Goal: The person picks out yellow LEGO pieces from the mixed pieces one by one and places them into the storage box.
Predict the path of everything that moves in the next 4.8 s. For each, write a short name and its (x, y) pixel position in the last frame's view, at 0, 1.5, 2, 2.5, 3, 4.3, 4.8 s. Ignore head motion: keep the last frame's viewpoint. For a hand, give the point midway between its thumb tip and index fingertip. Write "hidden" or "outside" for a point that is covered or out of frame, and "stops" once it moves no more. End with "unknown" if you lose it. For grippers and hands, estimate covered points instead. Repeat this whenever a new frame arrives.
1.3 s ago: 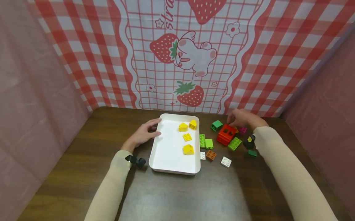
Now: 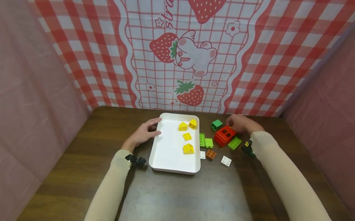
small yellow LEGO piece: hidden hidden hidden (234, 113) (232, 113) (220, 112) (213, 113)
right hand: (232, 129) (233, 128) (234, 124) (235, 119) (233, 119) (221, 117) (214, 117)

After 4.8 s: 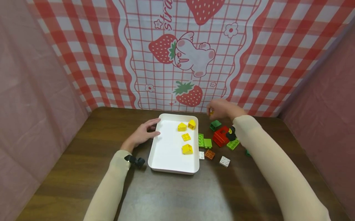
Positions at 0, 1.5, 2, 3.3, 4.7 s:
small yellow LEGO piece: (211, 113) (187, 115) (182, 116) (174, 136) (174, 142)
right hand: (212, 117) (188, 120) (183, 121) (176, 141) (177, 146)

